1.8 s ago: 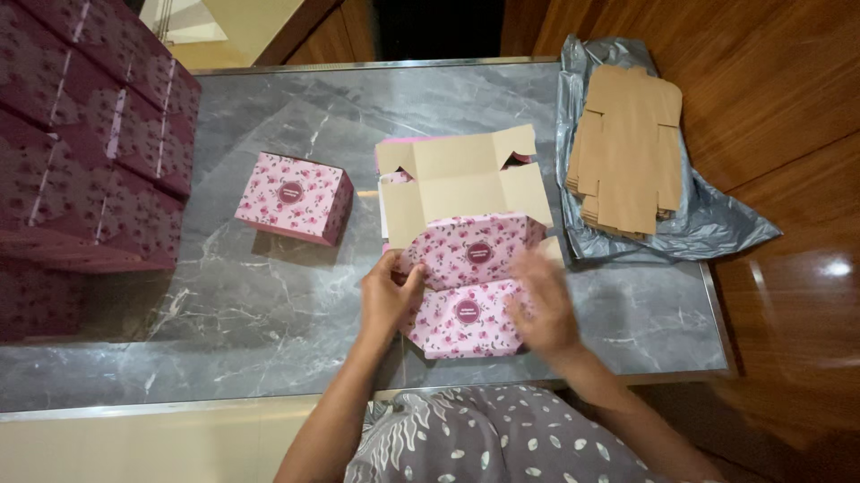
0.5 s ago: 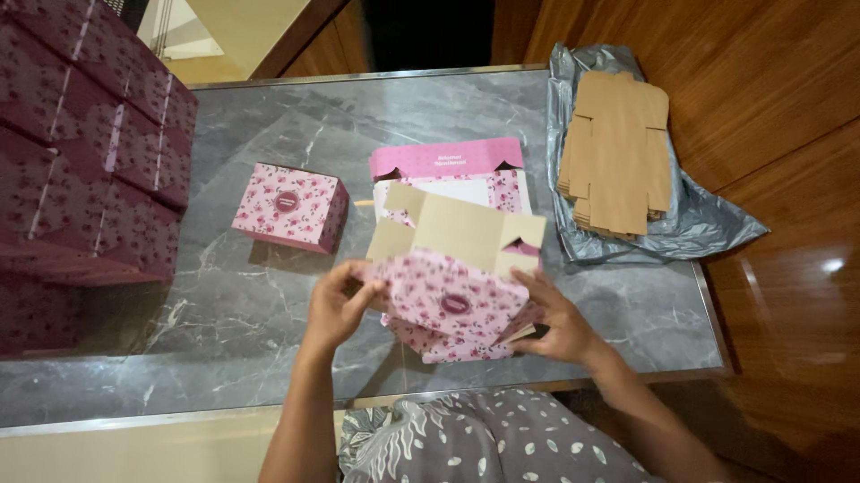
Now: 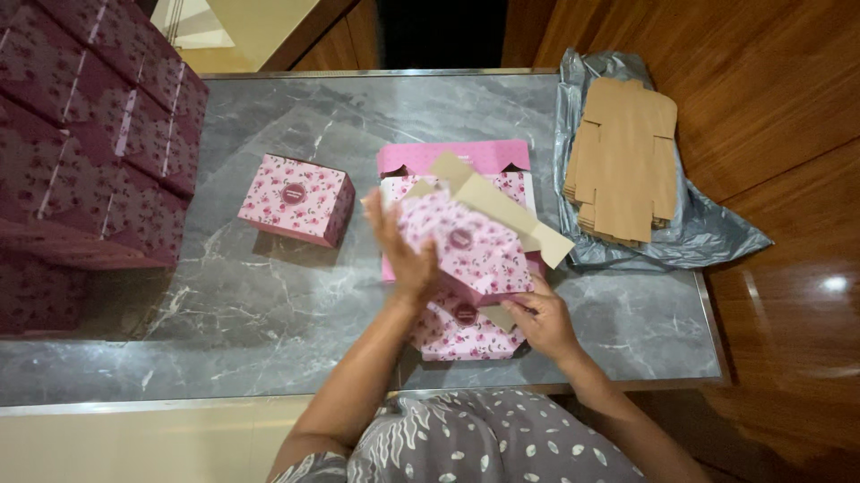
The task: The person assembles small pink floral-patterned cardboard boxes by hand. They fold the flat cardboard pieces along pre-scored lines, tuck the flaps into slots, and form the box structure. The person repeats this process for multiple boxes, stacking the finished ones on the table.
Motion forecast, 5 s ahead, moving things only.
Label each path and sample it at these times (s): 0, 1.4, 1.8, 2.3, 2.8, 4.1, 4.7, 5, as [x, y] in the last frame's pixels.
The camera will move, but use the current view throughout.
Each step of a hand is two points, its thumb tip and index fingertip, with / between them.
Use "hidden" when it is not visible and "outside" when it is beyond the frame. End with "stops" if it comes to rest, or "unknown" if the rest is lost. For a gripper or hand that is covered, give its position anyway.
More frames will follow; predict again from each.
pink floral cardboard box: [470, 239] [463, 249] [467, 250] [478, 242] [478, 274] [475, 285] [470, 207] [465, 219]
left hand: [433, 235]/[396, 200] [377, 224]/[381, 185] [408, 211]/[397, 181] [405, 227]/[403, 182] [398, 299]/[371, 252] [396, 232]/[421, 202] [414, 276]/[413, 269] [439, 292]/[440, 286]
right hand: [506, 305]/[505, 293] [513, 257]/[520, 217] [471, 287]/[482, 239] [583, 201]/[570, 185] [609, 275]/[602, 242] [561, 323]/[577, 280] [621, 258]/[617, 246] [500, 286]/[504, 258]

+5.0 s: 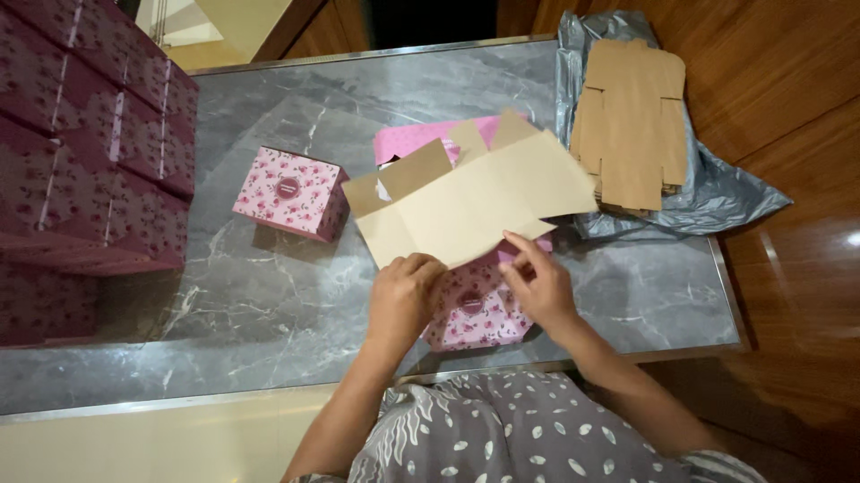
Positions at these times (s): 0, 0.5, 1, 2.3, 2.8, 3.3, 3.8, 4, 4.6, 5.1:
pink floral cardboard box: [464, 204] [472, 215] [478, 217] [469, 276] [466, 215] [456, 203] [457, 153] [468, 118] [494, 149] [511, 152]
left hand: [441, 281]/[442, 274] [386, 307]/[403, 280] [422, 314]/[429, 306] [480, 289]/[480, 281] [486, 195]/[493, 184] [491, 199]/[495, 189] [496, 193]/[502, 184] [457, 187]/[465, 183] [444, 203]/[447, 188] [465, 220]/[466, 209]
right hand: [505, 270]/[507, 242] [528, 257]/[503, 243] [523, 251]/[516, 242] [521, 374]/[524, 350] [509, 274]/[531, 234] [522, 230]/[526, 207] [504, 219]/[514, 186] [506, 217]/[506, 205] [542, 195]/[544, 176] [512, 199]/[517, 197]

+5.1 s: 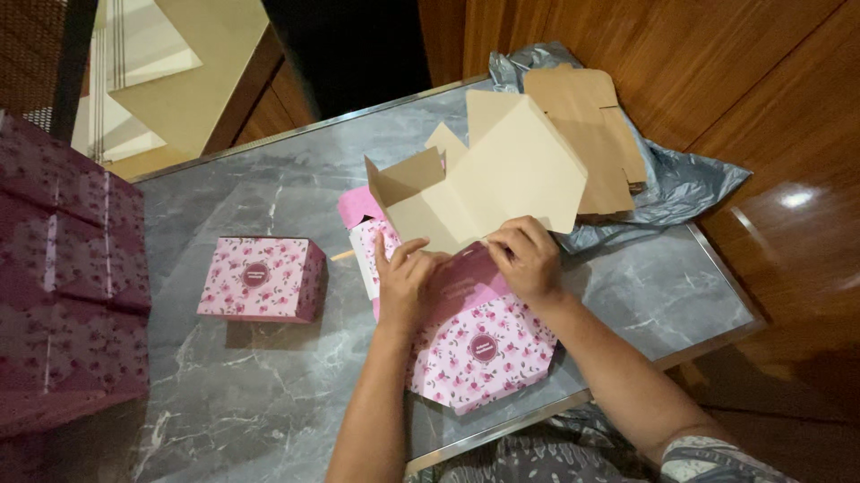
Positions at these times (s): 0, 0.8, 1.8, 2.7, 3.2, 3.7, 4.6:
pink floral cardboard box: [477, 195] [453, 203] [456, 237] [466, 219] [469, 220] [461, 222] [488, 216]
left hand: [448, 269]/[447, 258] [453, 275]/[456, 266] [451, 255]/[431, 238] [465, 256]/[460, 243] [478, 254]/[462, 238] [479, 259]/[475, 239] [457, 249]/[459, 253]
right hand: [490, 239]/[495, 236] [474, 256]/[468, 240] [515, 317]/[498, 253] [522, 236]/[524, 232] [520, 239]/[518, 233] [512, 245]/[506, 224] [523, 236]/[530, 228]

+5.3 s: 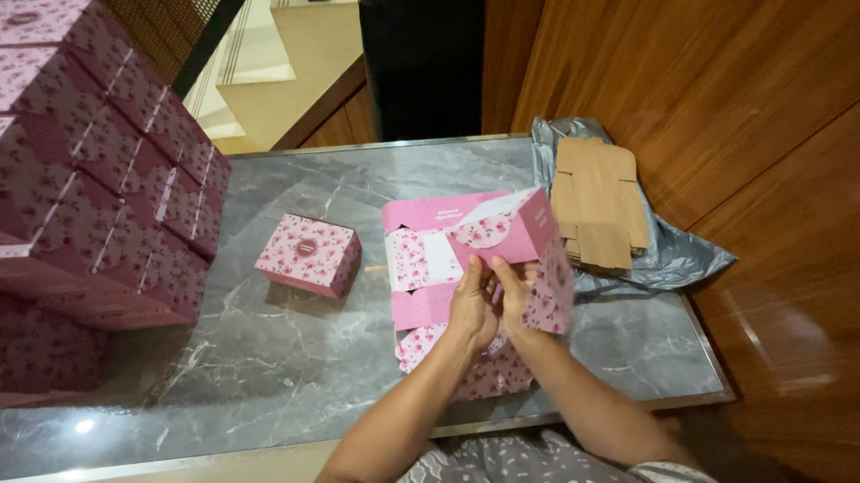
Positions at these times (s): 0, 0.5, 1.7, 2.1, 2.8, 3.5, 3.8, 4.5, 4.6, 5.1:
pink floral cardboard box: [511, 241] [473, 283] [456, 286] [457, 282] [469, 290] [463, 274] [455, 275] [455, 268] stops
left hand: [474, 257]/[493, 258] [428, 314]/[385, 249] [420, 288]/[408, 267] [419, 288]/[406, 264] [430, 300]/[422, 277] [431, 314]/[404, 253] [424, 312]/[396, 258] [416, 300]/[401, 245] [414, 302]/[406, 241] [425, 282]/[408, 240]
right hand: [495, 262]/[499, 247] [534, 302]/[521, 292] [489, 291]/[502, 249] [490, 290]/[501, 253] [507, 298]/[517, 261] [507, 317]/[530, 298] [501, 318]/[512, 295] [502, 298]/[509, 268] [498, 291]/[498, 271] [497, 288]/[495, 272]

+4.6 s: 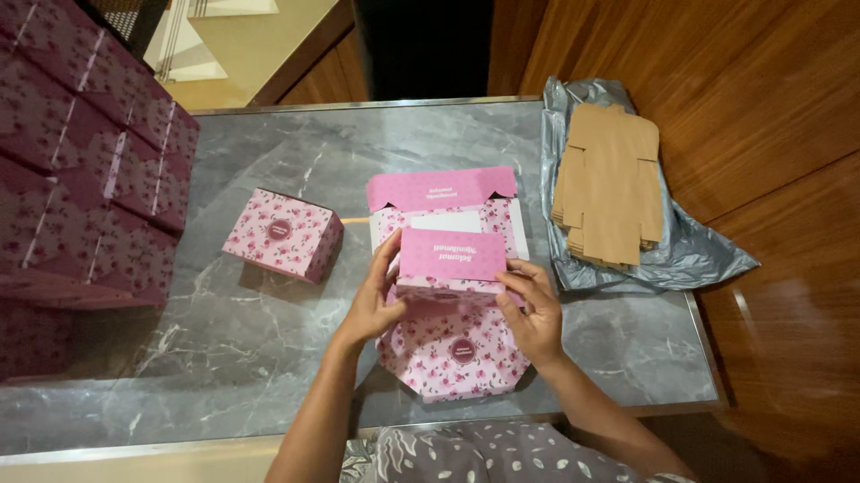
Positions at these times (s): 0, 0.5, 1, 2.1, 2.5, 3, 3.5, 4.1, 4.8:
pink floral cardboard box: [451, 264] [453, 263] [452, 267] [268, 219] stops
pink floral flat box blank: [451, 311] [451, 311] [451, 311] [451, 311] [451, 311] [447, 280] [503, 227] [454, 242] [457, 227]
left hand: [403, 303]/[396, 232] [415, 283]/[400, 230] [416, 296]/[404, 235] [227, 225]/[197, 210] [248, 242]/[174, 241] [395, 279]/[384, 249] [363, 270]/[349, 236] [454, 349]/[459, 318] [439, 331]/[436, 298]
right hand: [497, 297]/[499, 273] [497, 291]/[497, 271] [495, 287]/[495, 251] [323, 211]/[324, 204] [342, 219]/[354, 177] [456, 405]/[424, 365] [595, 277]/[578, 272] [518, 352]/[501, 347] [492, 360]/[502, 312]

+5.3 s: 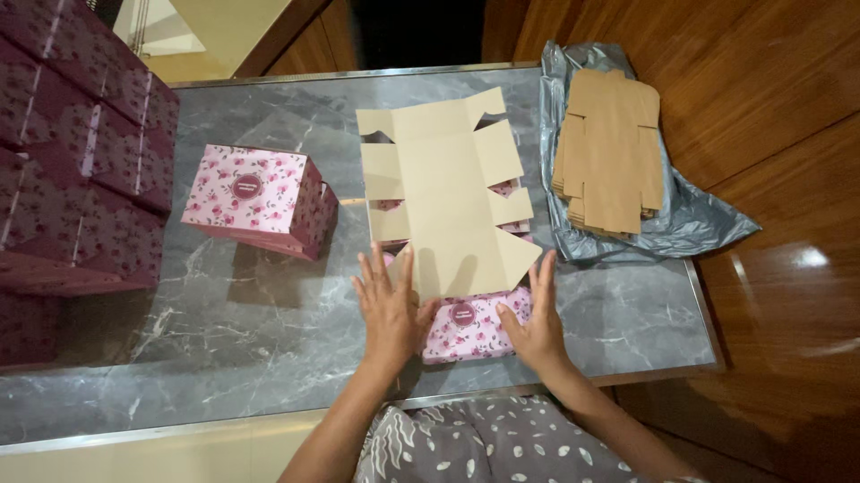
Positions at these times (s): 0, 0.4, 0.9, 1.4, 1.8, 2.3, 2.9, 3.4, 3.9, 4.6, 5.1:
pink floral flat box blank: [446, 199] [439, 196] [447, 208] [459, 223] [452, 234] [464, 249] [459, 255] [469, 254] [467, 268] [479, 257] [463, 262]
left hand: [437, 304]/[407, 251] [448, 304]/[414, 256] [471, 334]/[473, 276] [412, 293]/[374, 257] [460, 304]/[440, 247] [486, 341]/[477, 274] [398, 248]/[395, 209] [433, 223]/[393, 171] [459, 220]/[434, 158] [426, 191]/[412, 141] [392, 236]/[379, 205]
right hand: [500, 305]/[554, 255] [469, 308]/[471, 267] [516, 260]/[546, 225] [451, 299]/[458, 248] [492, 272]/[494, 240] [505, 244]/[535, 201] [463, 251]/[475, 207] [493, 202]/[500, 178] [462, 213]/[467, 164] [520, 183]/[536, 148] [556, 309]/[553, 266]

